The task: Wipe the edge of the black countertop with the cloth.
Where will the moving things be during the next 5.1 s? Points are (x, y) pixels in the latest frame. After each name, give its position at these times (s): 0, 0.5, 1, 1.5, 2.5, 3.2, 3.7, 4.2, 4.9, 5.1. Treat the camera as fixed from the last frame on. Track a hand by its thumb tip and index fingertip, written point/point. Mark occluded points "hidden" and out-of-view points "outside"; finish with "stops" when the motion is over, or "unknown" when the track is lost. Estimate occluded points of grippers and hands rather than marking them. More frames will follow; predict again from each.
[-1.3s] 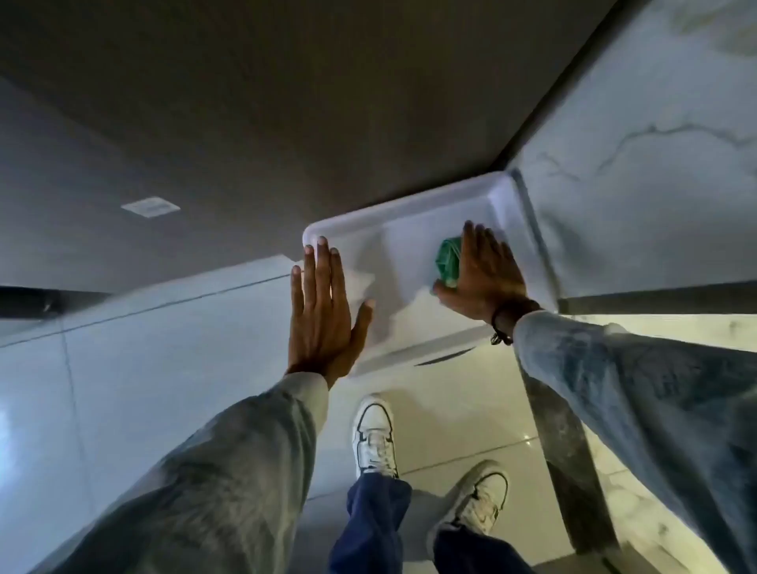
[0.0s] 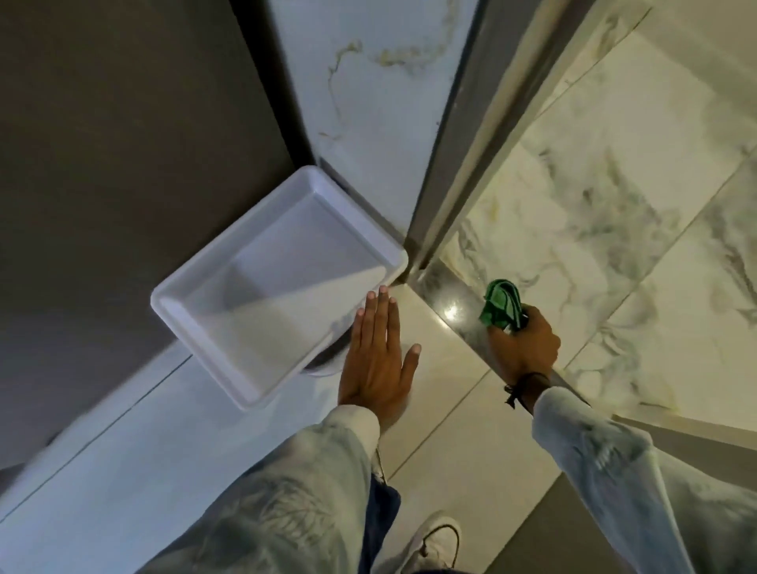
green cloth: (503, 305) (449, 292) (436, 280) (443, 270) (471, 324) (503, 334) (538, 388) (551, 397) (516, 344) (488, 326)
left hand: (416, 342)/(391, 298) (426, 336)/(414, 308) (414, 328)/(404, 305) (411, 329)/(403, 305) (427, 340)/(417, 316) (441, 352)/(431, 327) stops
right hand: (490, 323)/(507, 311) (445, 309)/(457, 287) (421, 286)/(441, 268) (428, 276)/(445, 258) (462, 336)/(473, 314) (490, 337)/(510, 324) (524, 392)/(548, 385) (534, 398)/(560, 396) (498, 345)/(520, 336) (478, 335)/(489, 318)

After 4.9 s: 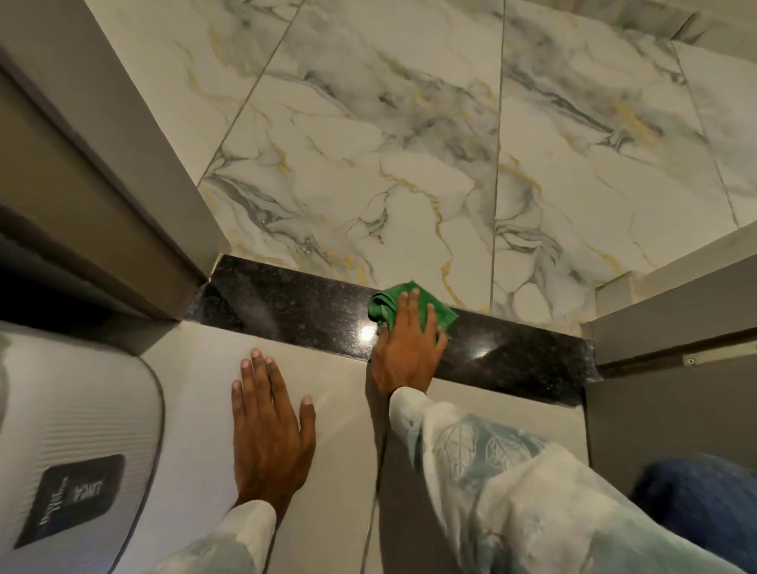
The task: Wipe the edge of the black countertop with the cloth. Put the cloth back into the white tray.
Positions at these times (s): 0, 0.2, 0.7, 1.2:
green cloth: (409, 308) (353, 306) (302, 280) hidden
left hand: (305, 397)/(266, 364) (303, 396)/(268, 366) (188, 416)/(120, 349) unknown
right hand: (386, 326)/(407, 293) (346, 330)/(348, 294) (292, 270)/(300, 258) unknown

